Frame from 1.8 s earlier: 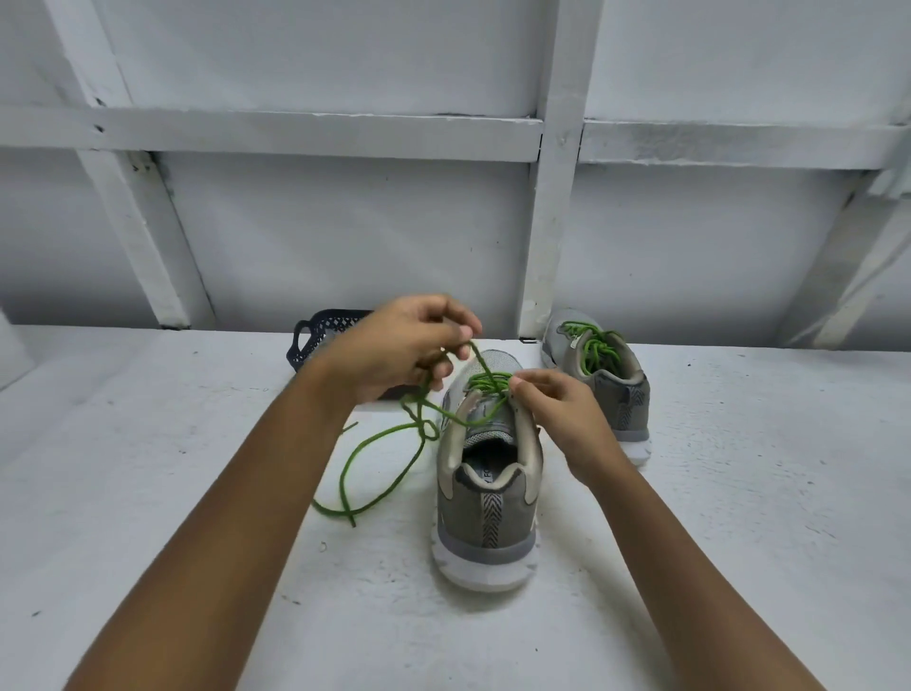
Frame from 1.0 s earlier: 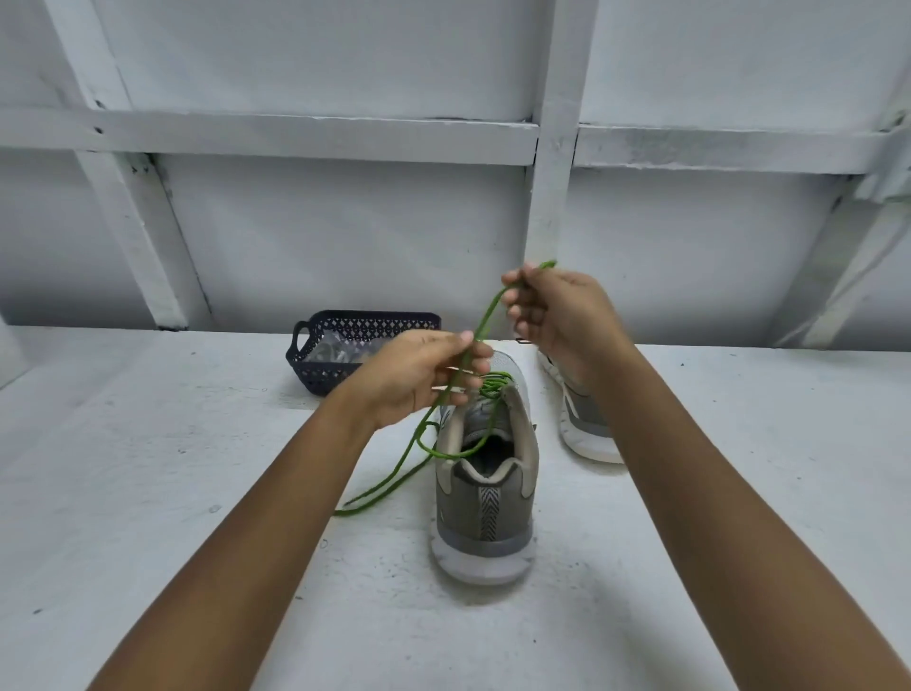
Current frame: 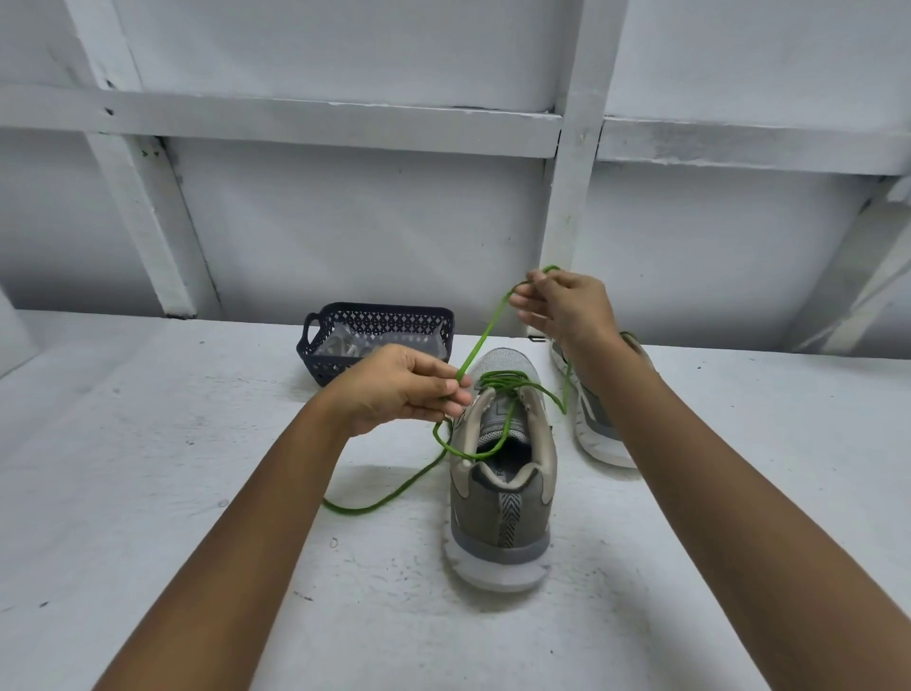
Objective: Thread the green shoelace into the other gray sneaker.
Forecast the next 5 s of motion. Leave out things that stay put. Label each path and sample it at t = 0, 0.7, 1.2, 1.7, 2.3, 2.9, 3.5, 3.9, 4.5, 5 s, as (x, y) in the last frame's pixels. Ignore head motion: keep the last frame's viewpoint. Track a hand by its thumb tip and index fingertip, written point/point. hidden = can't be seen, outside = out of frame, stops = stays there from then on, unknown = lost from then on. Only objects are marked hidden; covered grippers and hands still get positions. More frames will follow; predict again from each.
green shoelace: (463, 382) (457, 420) (462, 421) (460, 421) (467, 421) (495, 387) (507, 406) (504, 397) (496, 394) (483, 384)
left hand: (456, 386)/(469, 384) (473, 377)/(474, 372) (482, 382)/(484, 376) (478, 380)/(482, 374) (486, 384)/(489, 383) (475, 409)/(480, 422) (475, 409)/(482, 423) (472, 407)/(473, 426) (470, 404)/(461, 423) (474, 409)/(484, 425)
right hand: (536, 276)/(524, 282) (497, 398)/(494, 398) (498, 396)/(494, 397) (497, 396)/(494, 398) (502, 396)/(488, 401) (508, 376)/(501, 384) (564, 365)/(549, 386) (565, 390)/(552, 400) (492, 319)/(483, 319) (487, 397)/(504, 400)

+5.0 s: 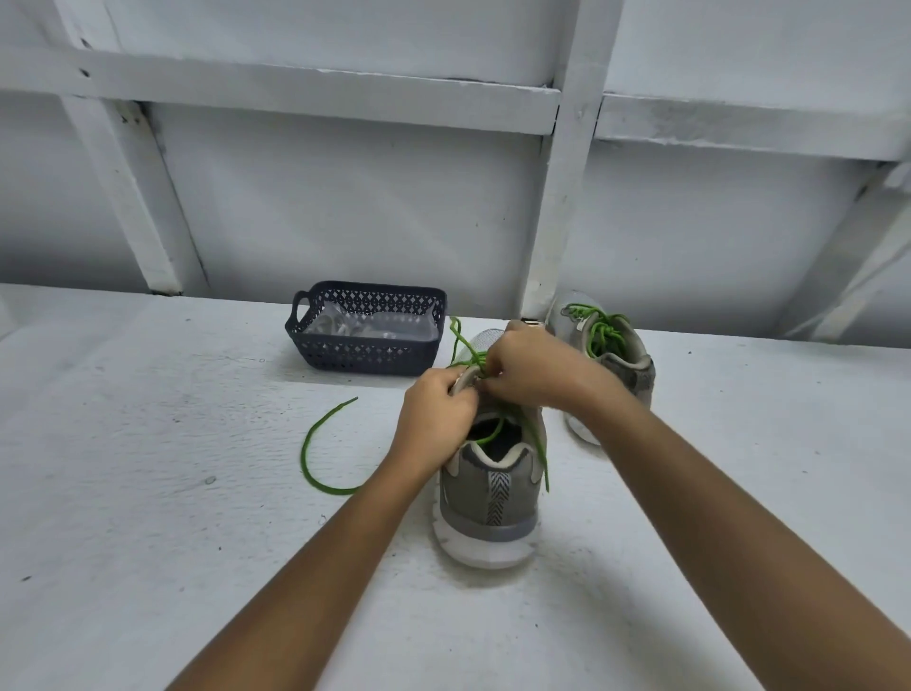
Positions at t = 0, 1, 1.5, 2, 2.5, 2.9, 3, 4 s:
green shoelace: (474, 365) (503, 381) (480, 371) (505, 382) (489, 372) (499, 384) (502, 375) (494, 361)
left hand: (465, 389)/(475, 405) (466, 388)/(481, 395) (463, 391)/(476, 398) (466, 385)/(480, 378) (466, 385)/(480, 375) (468, 385)/(476, 364) (476, 381)/(474, 360) (428, 230)/(446, 256)
right hand: (478, 377)/(495, 380) (549, 346)/(557, 360) (483, 369)/(490, 376) (512, 340)/(530, 369) (494, 378)/(499, 390) (507, 406)/(513, 420) (513, 357)/(519, 384) (504, 344)/(490, 360)

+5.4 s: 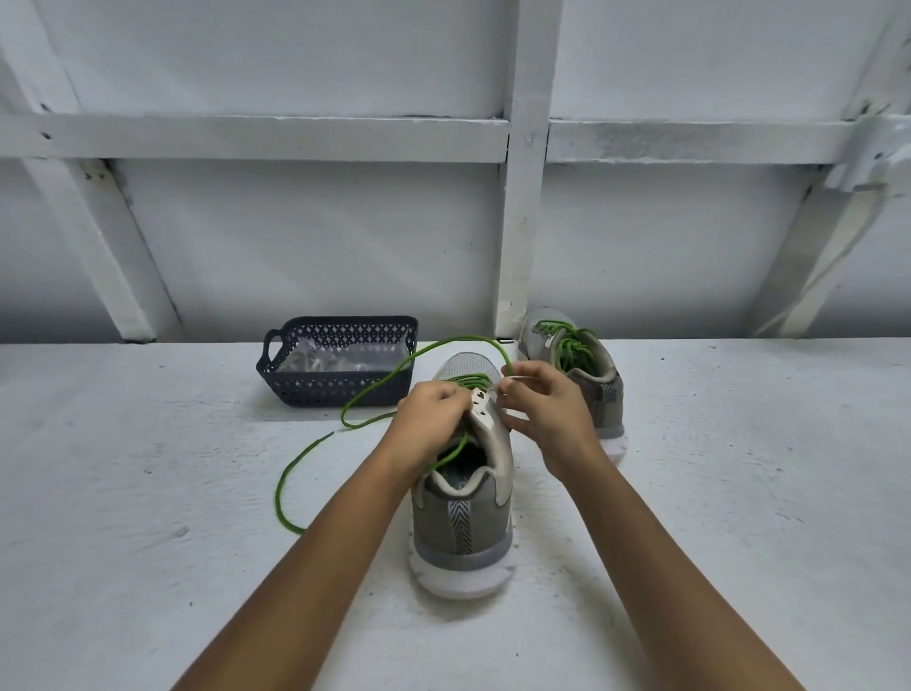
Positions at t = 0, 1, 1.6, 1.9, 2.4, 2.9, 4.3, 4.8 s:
green shoelace: (448, 378) (454, 382) (458, 384) (435, 397) (475, 389) (429, 414) (443, 432) (405, 416)
left hand: (472, 398)/(468, 414) (461, 395)/(480, 404) (428, 351)/(442, 361) (305, 321)/(321, 324) (475, 391)/(468, 383) (380, 339)/(386, 362) (455, 375)/(445, 424) (411, 269)/(453, 281)
right hand: (499, 382)/(501, 373) (490, 389)/(482, 395) (487, 387)/(480, 400) (488, 387)/(482, 397) (491, 388)/(481, 397) (492, 387)/(480, 398) (492, 388)/(480, 398) (462, 376)/(437, 375)

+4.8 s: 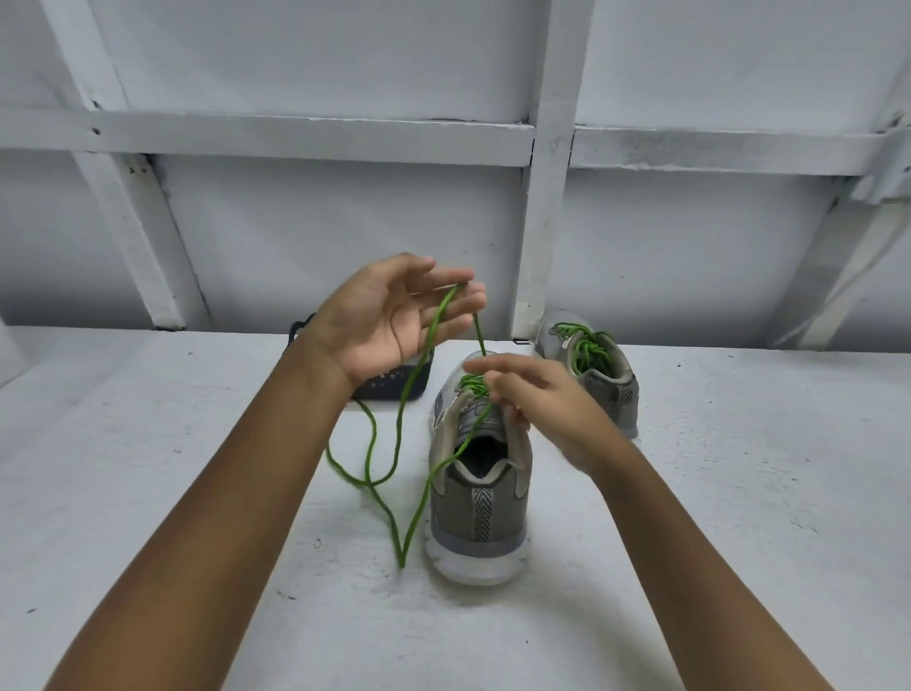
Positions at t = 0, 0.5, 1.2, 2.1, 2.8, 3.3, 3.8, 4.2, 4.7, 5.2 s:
green shoelace: (427, 406) (456, 397) (465, 389) (465, 405) (465, 399) (470, 389) (474, 386) (480, 396) (486, 413) (474, 399)
left hand: (438, 265)/(478, 279) (462, 322)/(473, 340) (461, 371)/(474, 376) (444, 382)/(450, 376) (457, 385)/(461, 379) (457, 381)/(458, 374) (472, 406)/(467, 383) (456, 413)/(465, 430) (454, 409)/(468, 405) (454, 408)/(471, 397)
right hand: (482, 370)/(458, 369) (522, 282)/(509, 299) (504, 302)/(499, 317) (466, 394)/(470, 412) (472, 400)/(468, 406) (485, 396)/(464, 402) (471, 405)/(469, 415) (511, 372)/(503, 379) (518, 399)/(519, 425) (472, 392)/(474, 395)

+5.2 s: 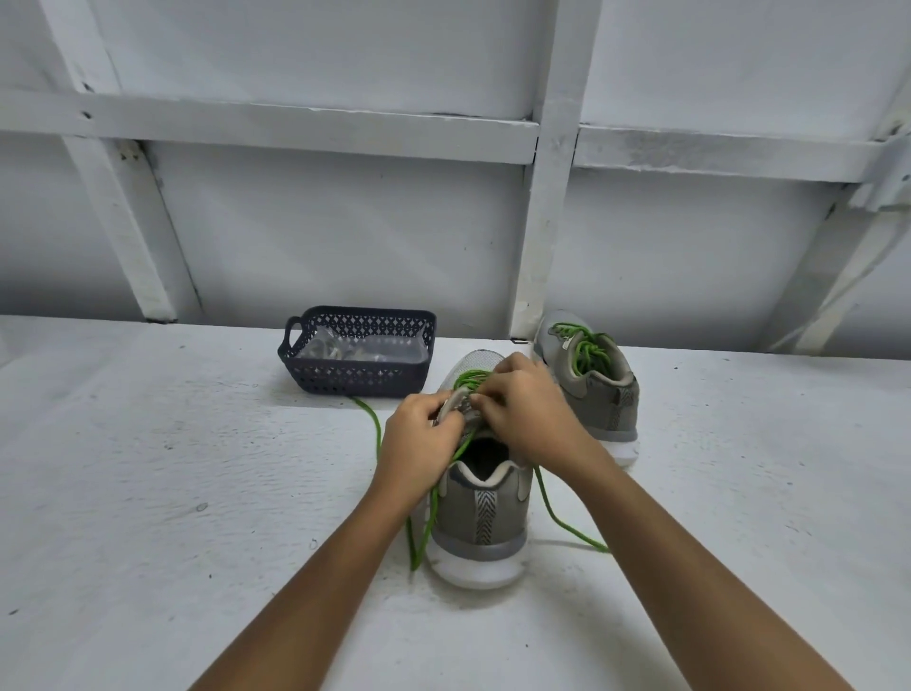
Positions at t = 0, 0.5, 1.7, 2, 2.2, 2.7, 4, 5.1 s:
green shoelace: (474, 399) (476, 407) (494, 428) (498, 398) (528, 390) (479, 388) (485, 376) (483, 379)
left hand: (454, 408)/(470, 396) (464, 409)/(467, 405) (458, 399)/(460, 386) (480, 364)/(481, 371) (560, 417)/(548, 427) (427, 266)/(447, 271) (501, 406)/(503, 408) (490, 398)/(491, 407)
right hand: (472, 391)/(473, 395) (483, 387)/(495, 415) (522, 403)/(529, 424) (528, 325)/(522, 333) (509, 296)/(503, 295) (498, 367)/(474, 378) (515, 386)/(514, 378) (498, 396)/(503, 396)

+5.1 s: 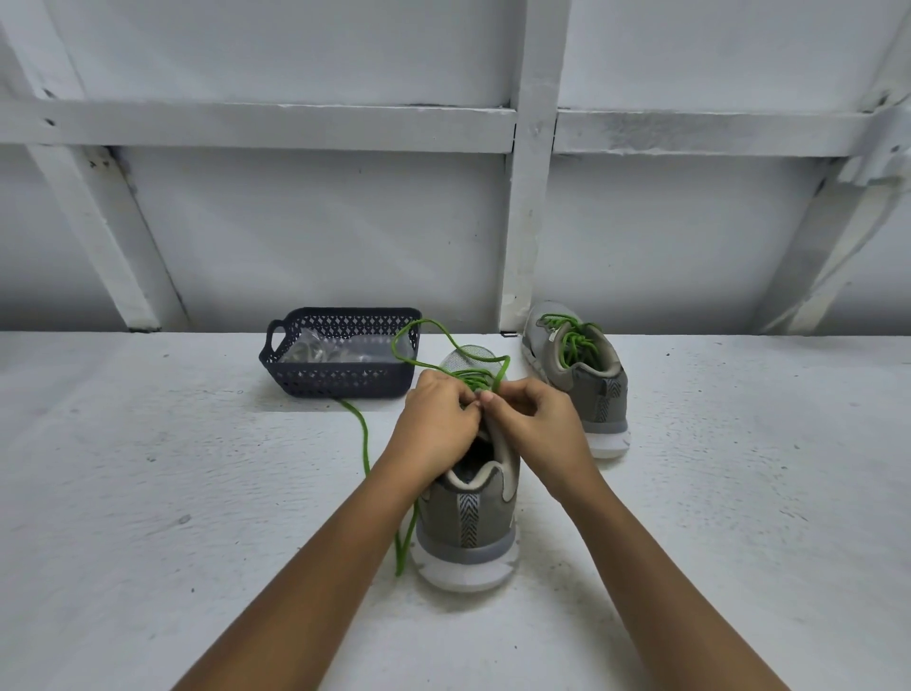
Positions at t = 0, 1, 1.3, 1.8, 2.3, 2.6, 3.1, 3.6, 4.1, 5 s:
green shoelace: (467, 376) (441, 397) (477, 383) (438, 398) (426, 439) (434, 450) (430, 461) (424, 419) (436, 414) (445, 425)
left hand: (475, 395)/(477, 404) (318, 324)/(335, 330) (481, 378)/(473, 356) (404, 329)/(403, 346) (420, 395)/(405, 412) (455, 410)/(450, 423) (428, 435)/(434, 409) (428, 283)/(460, 273) (437, 326)/(441, 314) (407, 366)/(413, 359)
right hand: (482, 393)/(488, 392) (485, 391)/(482, 409) (488, 392)/(485, 411) (489, 391)/(480, 403) (494, 392)/(485, 396) (492, 392)/(482, 398) (494, 392)/(484, 397) (468, 356)/(457, 380) (478, 311)/(467, 336) (457, 349)/(476, 377)

